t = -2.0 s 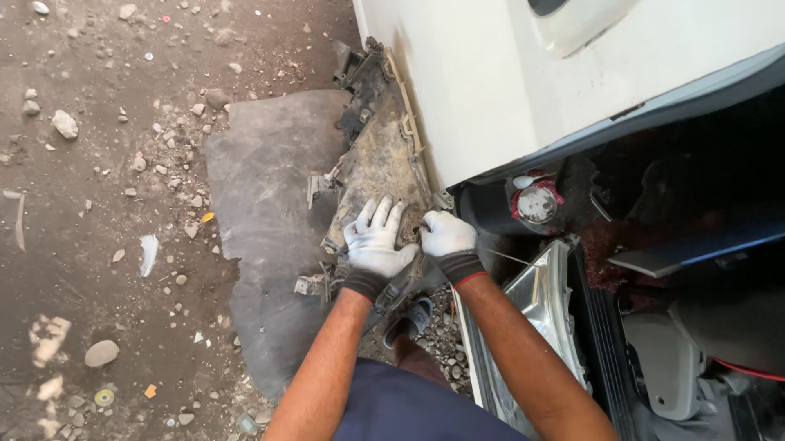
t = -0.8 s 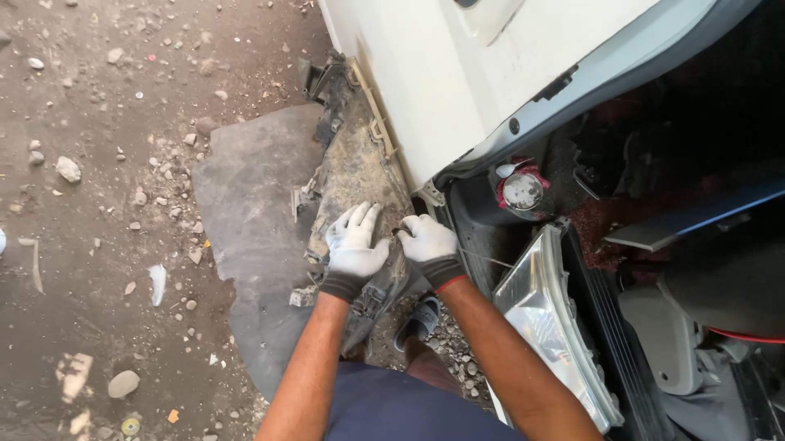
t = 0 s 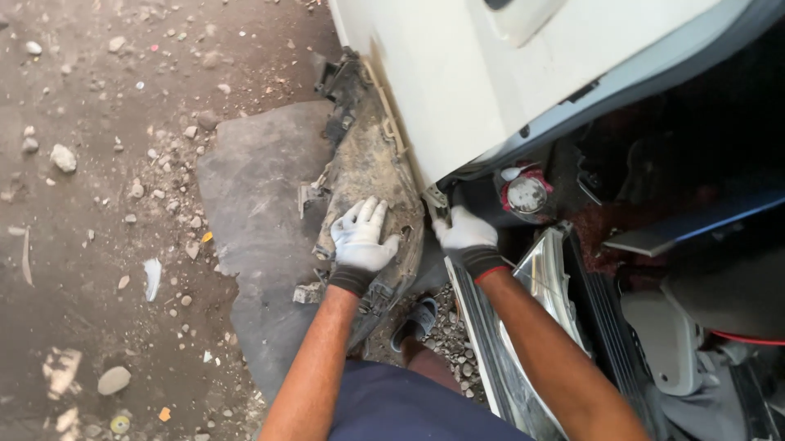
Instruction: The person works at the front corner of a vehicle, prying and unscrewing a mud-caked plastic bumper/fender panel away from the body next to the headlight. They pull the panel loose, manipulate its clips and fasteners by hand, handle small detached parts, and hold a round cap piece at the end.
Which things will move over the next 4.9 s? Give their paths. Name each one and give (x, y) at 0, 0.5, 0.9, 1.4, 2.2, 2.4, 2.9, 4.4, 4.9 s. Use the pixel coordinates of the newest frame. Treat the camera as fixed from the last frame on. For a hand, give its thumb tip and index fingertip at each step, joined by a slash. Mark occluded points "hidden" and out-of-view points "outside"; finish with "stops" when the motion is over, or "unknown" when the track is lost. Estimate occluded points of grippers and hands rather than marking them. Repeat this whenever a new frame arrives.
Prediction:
mud-caked plastic housing panel: (364, 184) (379, 184) (385, 183) (382, 182) (387, 188) (385, 186) (385, 183) (385, 187) (372, 191)
left hand: (397, 241)/(383, 202) (420, 237)/(426, 214) (419, 241)/(425, 219) (422, 239)/(426, 223) (419, 244)/(429, 206) (413, 238)/(413, 190) (415, 240)/(418, 212) (414, 220)/(413, 219) (402, 221)/(402, 214)
right hand: (437, 223)/(453, 221) (426, 237)/(428, 245) (428, 237)/(426, 244) (428, 235)/(427, 243) (441, 218)/(437, 225) (436, 233)/(432, 233) (429, 234)/(430, 236) (436, 233)/(430, 240) (428, 240)/(427, 248)

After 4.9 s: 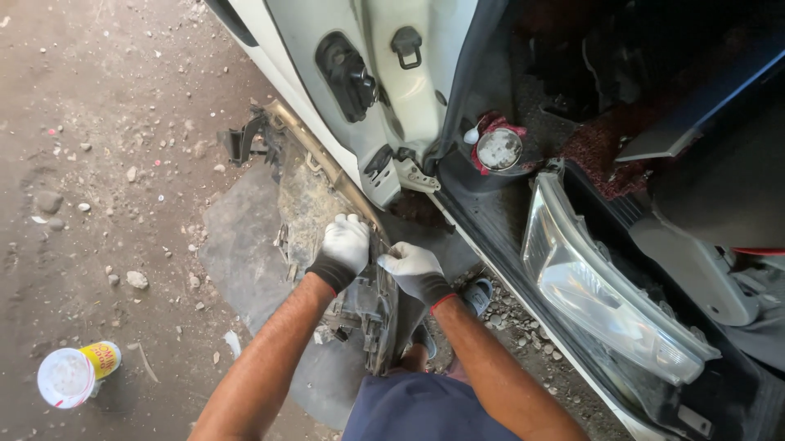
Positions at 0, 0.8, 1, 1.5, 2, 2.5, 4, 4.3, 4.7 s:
left hand: (361, 242)/(360, 234) (324, 239)/(329, 223) (388, 311)/(383, 299) (343, 259)/(334, 245) (365, 263)/(348, 243) stops
right hand: (381, 257)/(389, 261) (400, 250)/(402, 259) (388, 302)/(400, 300) (384, 264)/(383, 259) (369, 261)/(374, 259) (369, 260)/(373, 257) (375, 264)/(378, 264) (367, 258)/(371, 256) (373, 261)/(378, 262)

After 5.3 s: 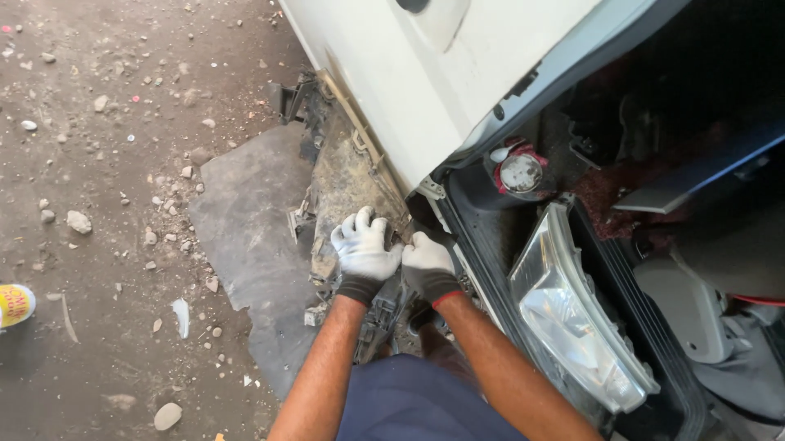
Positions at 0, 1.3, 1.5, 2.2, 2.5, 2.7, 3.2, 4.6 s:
left hand: (400, 248)/(384, 222) (402, 246)/(387, 221) (403, 246)/(387, 221) (404, 246)/(387, 219) (404, 247)/(401, 224) (405, 246)/(402, 227) (398, 237)/(402, 229) (399, 234)/(400, 219)

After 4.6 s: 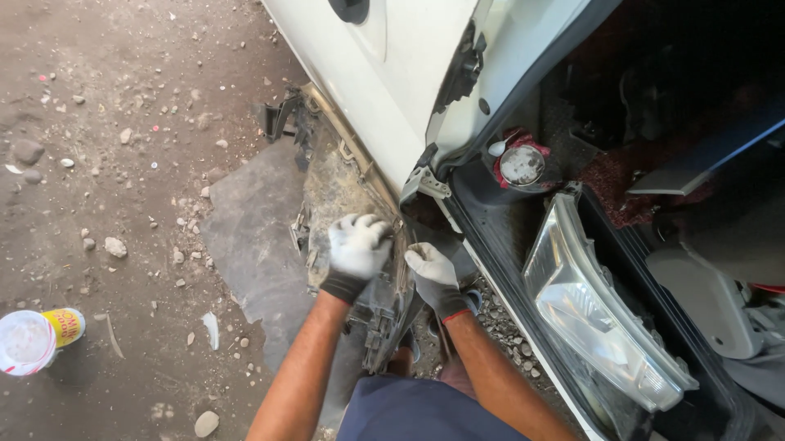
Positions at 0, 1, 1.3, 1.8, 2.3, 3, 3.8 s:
thin metal wire rod: hidden (411, 245) (423, 252) (445, 264) (471, 279) (483, 258) (476, 275)
left hand: (387, 241)/(388, 227) (371, 218)/(365, 217) (347, 223)/(341, 212) (364, 232)/(343, 204) (363, 233)/(343, 206) (371, 252)/(350, 217) (377, 254)/(350, 214)
right hand: (408, 254)/(407, 254) (405, 256)/(404, 258) (407, 255)/(412, 258) (384, 235)/(403, 232) (382, 256)/(394, 243) (396, 255)/(408, 258) (392, 265)/(404, 267)

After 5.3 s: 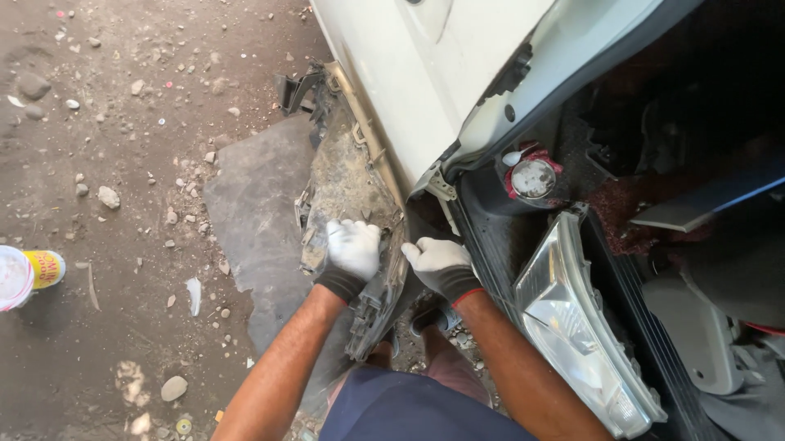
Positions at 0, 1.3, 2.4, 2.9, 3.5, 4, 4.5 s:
thin metal wire rod: hidden (474, 264) (424, 339) (414, 351) hidden hidden hidden
left hand: (370, 241)/(370, 241) (387, 243)/(361, 194) (378, 224)/(369, 191) (375, 222)/(370, 194) (382, 236)/(378, 199) (372, 232)/(374, 198) (368, 252)/(369, 195)
right hand: (405, 246)/(420, 254) (393, 236)/(404, 246) (395, 249)/(403, 226) (399, 268)/(402, 240) (386, 265)/(392, 250) (373, 266)/(382, 252) (378, 258)/(386, 246)

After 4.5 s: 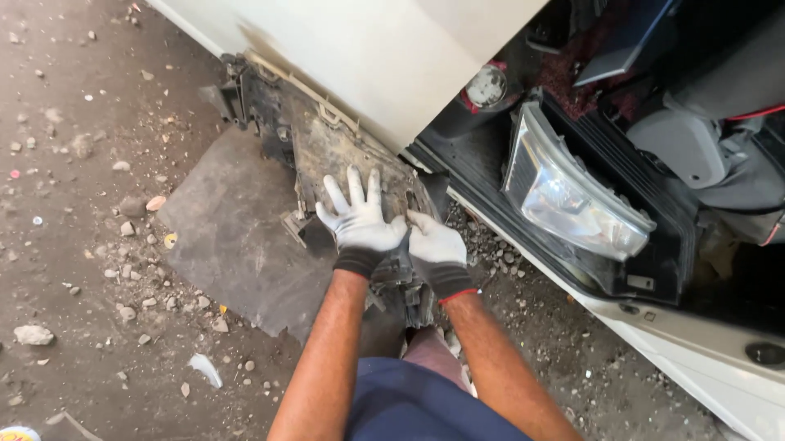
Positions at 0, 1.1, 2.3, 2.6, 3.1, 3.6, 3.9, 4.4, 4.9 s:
left hand: (403, 225)/(370, 172) (397, 219)/(376, 177) (390, 207)/(381, 174) stops
right hand: (415, 226)/(411, 212) (403, 213)/(403, 204) (410, 226)/(409, 214) (412, 221)/(409, 210) (399, 212)/(395, 203) (434, 240)/(433, 228) (428, 225)/(428, 214) (426, 219)/(426, 211) (436, 232)/(435, 220)

